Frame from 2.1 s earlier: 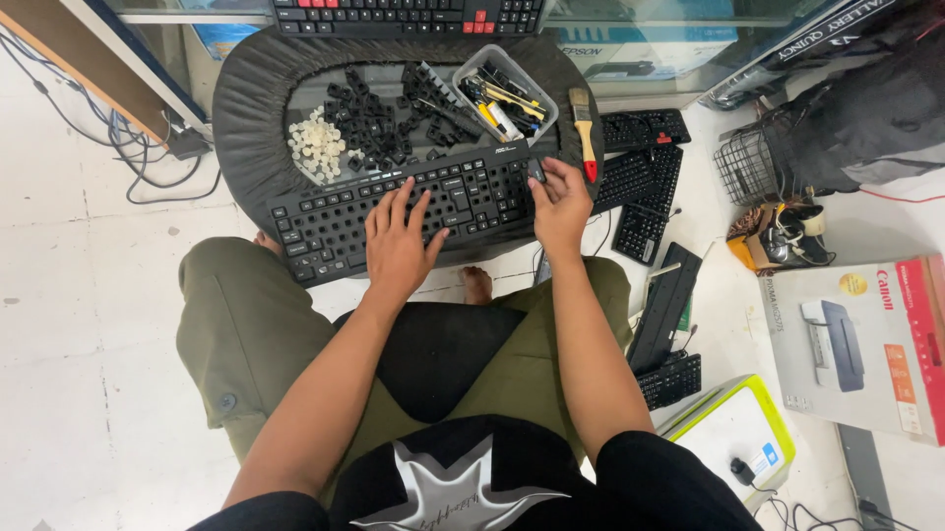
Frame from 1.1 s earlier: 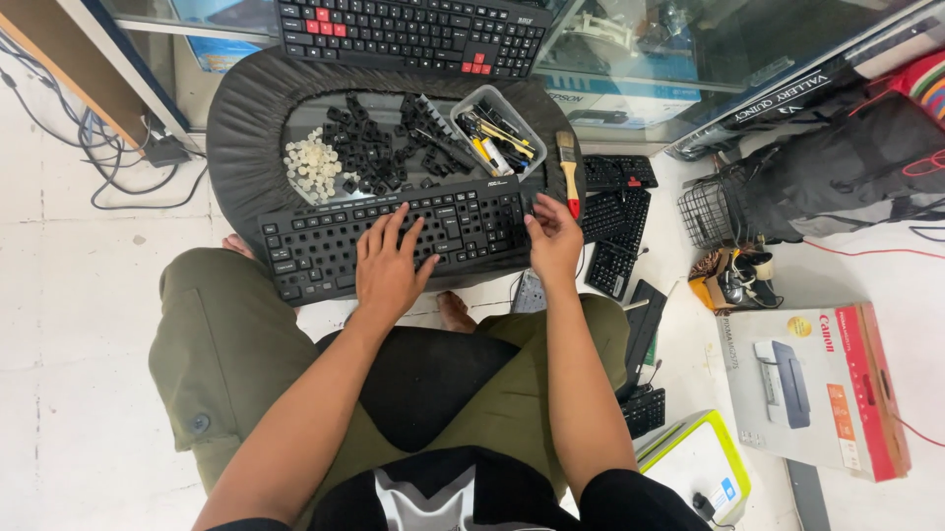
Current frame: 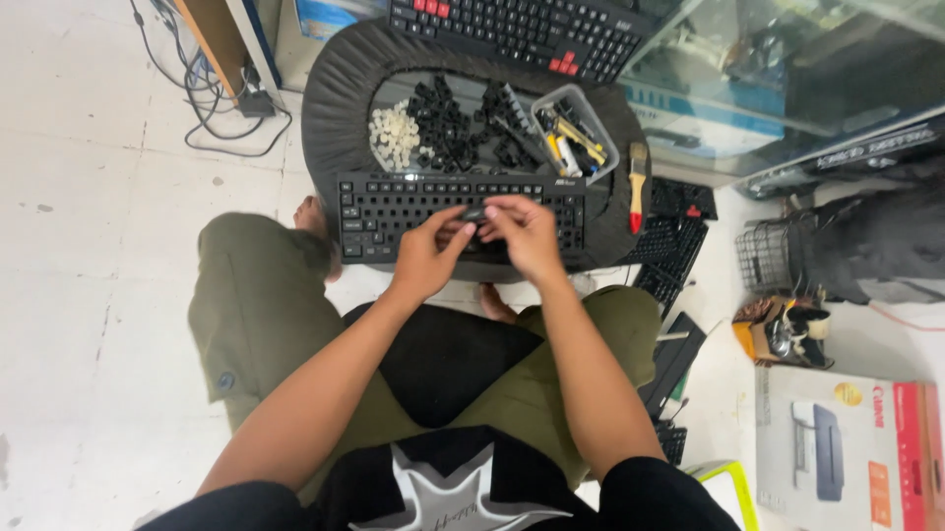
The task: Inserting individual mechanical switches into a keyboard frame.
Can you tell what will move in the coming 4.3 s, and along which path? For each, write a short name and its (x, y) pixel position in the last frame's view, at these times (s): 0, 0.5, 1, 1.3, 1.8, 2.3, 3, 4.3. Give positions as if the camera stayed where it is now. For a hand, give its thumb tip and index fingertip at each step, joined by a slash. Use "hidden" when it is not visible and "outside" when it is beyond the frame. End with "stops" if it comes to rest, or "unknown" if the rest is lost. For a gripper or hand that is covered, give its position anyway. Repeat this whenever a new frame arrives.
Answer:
wide black keycap: (475, 214) (408, 227) (385, 219) (357, 239) stops
left hand: (469, 225)/(462, 210) (404, 227)/(404, 228) (300, 216)/(298, 210) (343, 235)/(338, 231) (350, 241)/(342, 237) (348, 239)/(342, 237) (279, 190)/(281, 178) (317, 162)/(318, 153)
right hand: (490, 209)/(487, 200) (409, 234)/(402, 221) (388, 221)/(383, 214) (357, 244)/(353, 243) (356, 246)/(355, 248) (370, 256)/(360, 252) (549, 137)/(540, 128) (446, 164)/(450, 155)

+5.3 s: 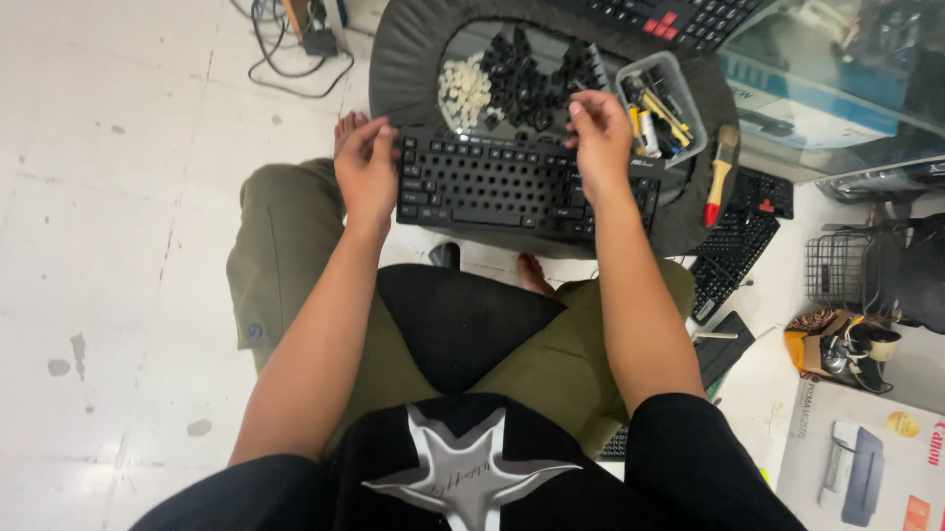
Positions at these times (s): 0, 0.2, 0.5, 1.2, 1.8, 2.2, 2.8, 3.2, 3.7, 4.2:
small black keycap: hidden hidden hidden (582, 208) (546, 217) hidden hidden hidden hidden hidden
left hand: (386, 131)/(391, 122) (390, 132)/(395, 121) (465, 202)/(471, 197) (516, 235)/(515, 247) (523, 230)/(520, 248) stops
right hand: (575, 107)/(574, 100) (573, 117)/(571, 115) (586, 148)/(593, 134) (581, 213)/(589, 197) (563, 239)/(548, 219) (566, 264)/(557, 225) (556, 278)/(545, 225) (555, 278)/(547, 226) (549, 274)/(535, 218) (539, 280)/(524, 223)

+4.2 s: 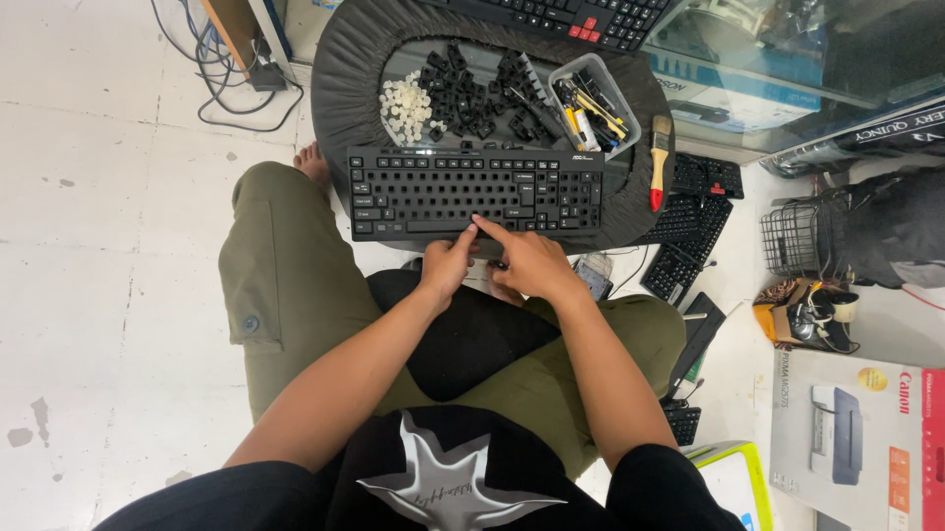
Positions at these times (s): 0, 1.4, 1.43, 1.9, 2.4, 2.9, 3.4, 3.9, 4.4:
left hand: (475, 227)/(476, 248) (456, 218)/(469, 249) (456, 218)/(469, 248) (452, 219)/(469, 248) (451, 222)/(468, 246) (443, 218)/(454, 246) (439, 216)/(447, 240) (432, 212)/(439, 235) (371, 208)/(381, 230)
right hand: (497, 274)/(477, 221) (464, 220)/(458, 213) (464, 220)/(459, 213) (466, 219)/(458, 211) (473, 216)/(466, 214) (490, 133)/(491, 126) (481, 113)/(482, 103) (466, 114)/(473, 103) (466, 110)/(472, 95)

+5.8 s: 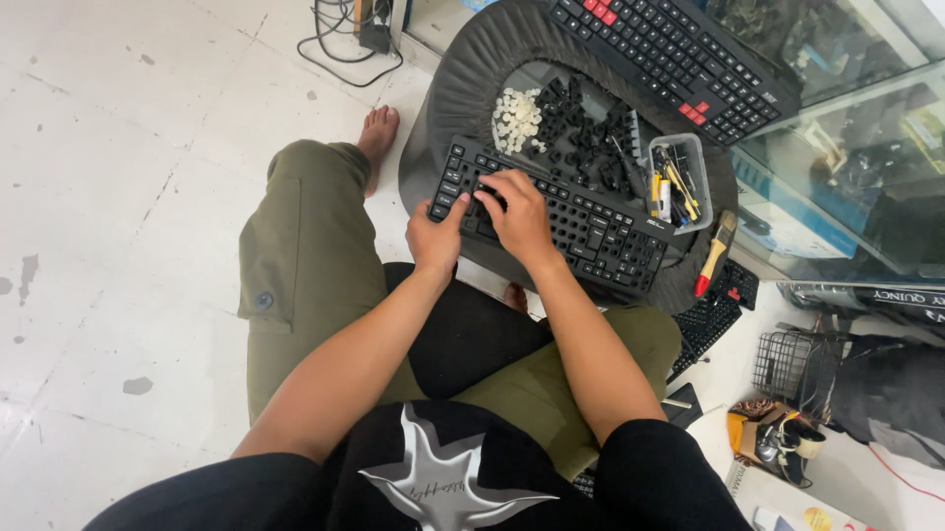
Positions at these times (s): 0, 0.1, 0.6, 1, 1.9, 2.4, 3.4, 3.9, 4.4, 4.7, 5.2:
small black keycap: hidden hidden hidden hidden (536, 141) (533, 157) (558, 211) (543, 209) (501, 197) (480, 188) (484, 185)
left hand: (468, 195)/(450, 209) (467, 194)/(451, 209) (467, 196)/(451, 208) (467, 195)/(452, 208) (453, 190)/(431, 195) (500, 170)/(495, 150) (552, 212)/(544, 205) (537, 212)/(530, 206) (496, 200)/(491, 196) (474, 193)/(470, 189) (475, 188)/(475, 184)
right hand: (480, 190)/(480, 179) (480, 191)/(482, 180) (478, 190)/(479, 180) (478, 188)/(479, 180) (538, 145)/(541, 137) (545, 158)/(533, 147) (558, 216)/(563, 200) (547, 218)/(548, 206) (509, 204)/(504, 191) (489, 194)/(483, 180) (490, 191)/(488, 176)

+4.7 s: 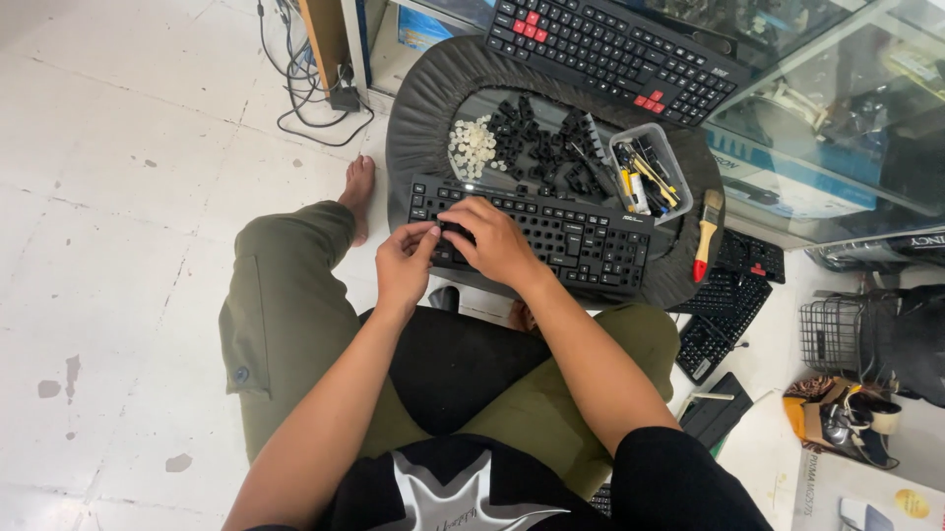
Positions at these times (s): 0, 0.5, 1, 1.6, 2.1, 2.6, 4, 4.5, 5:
small black keycap: (440, 224) (445, 220) (453, 222) (495, 230) hidden hidden hidden hidden hidden
left hand: (436, 229)/(434, 226) (438, 224)/(439, 220) (446, 224)/(447, 219) (443, 209)/(444, 198) (432, 213)/(428, 196) (413, 212)/(409, 194) (435, 219)/(437, 203) (449, 219)/(453, 204) (452, 218)/(455, 205)
right hand: (448, 228)/(439, 217) (450, 225)/(444, 211) (457, 232)/(451, 216) (496, 239)/(490, 221) (519, 241)/(509, 218) (524, 242)/(516, 215) (512, 244)/(505, 216) (513, 253)/(507, 224) (520, 255)/(515, 227)

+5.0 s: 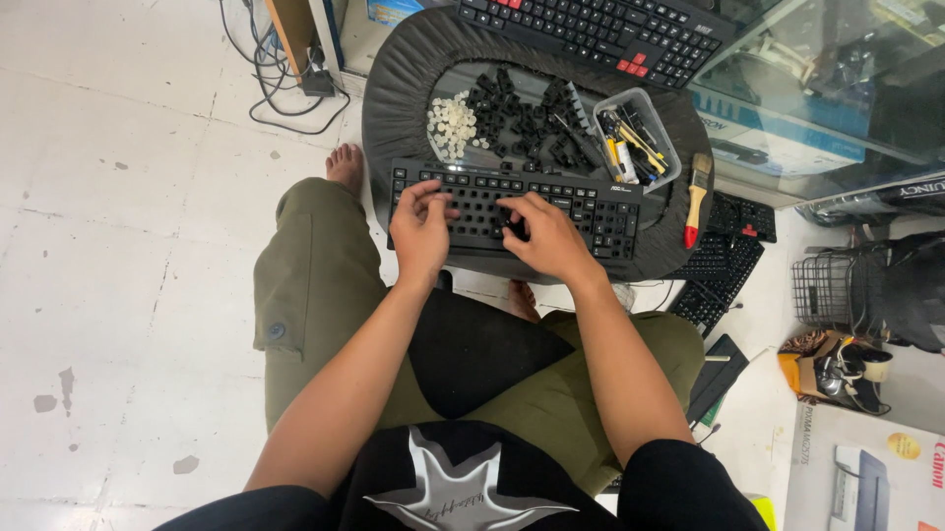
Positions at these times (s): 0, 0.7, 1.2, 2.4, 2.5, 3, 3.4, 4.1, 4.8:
left hand: (435, 201)/(437, 186) (443, 201)/(443, 187) (443, 200)/(443, 186) (443, 201)/(443, 187) (443, 201)/(443, 187) (443, 200)/(443, 187) (443, 200)/(443, 187) (398, 198)/(397, 187) (419, 197)/(417, 186)

